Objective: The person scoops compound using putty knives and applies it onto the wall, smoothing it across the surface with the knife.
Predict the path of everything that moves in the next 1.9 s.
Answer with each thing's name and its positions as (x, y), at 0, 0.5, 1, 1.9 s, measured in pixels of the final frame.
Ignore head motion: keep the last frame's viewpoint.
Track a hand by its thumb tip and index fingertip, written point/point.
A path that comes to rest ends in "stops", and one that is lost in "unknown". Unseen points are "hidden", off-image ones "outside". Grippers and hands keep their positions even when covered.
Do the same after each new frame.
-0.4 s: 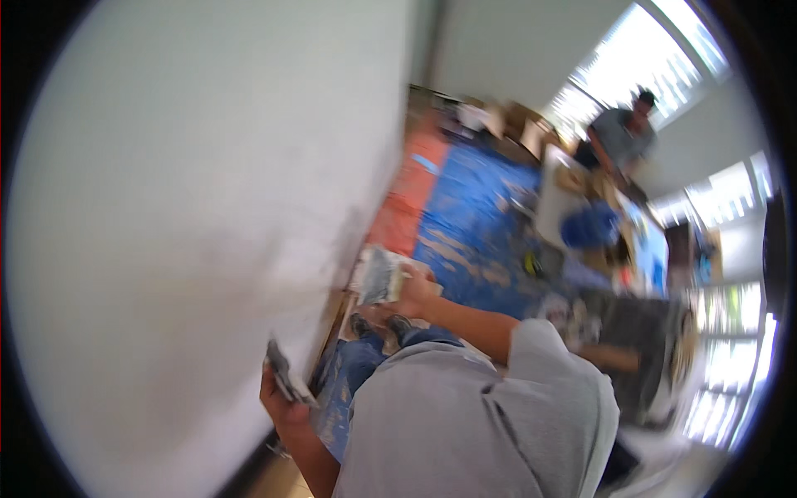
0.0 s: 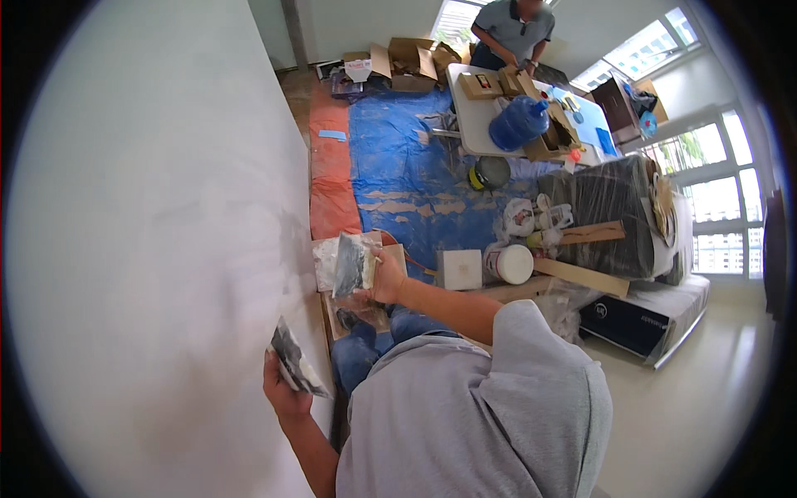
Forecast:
wide metal putty knife: (294, 359) (297, 329) (315, 308) (330, 282)
metal putty knife: (352, 265) (422, 277) (452, 311) (410, 251)
left hand: (271, 356)/(282, 339) (276, 319)/(288, 308) (295, 292)/(308, 284) (319, 276)/(325, 271)
right hand: (374, 248)/(349, 254) (444, 269)/(435, 271) (473, 303)/(468, 308) (419, 238)/(418, 245)

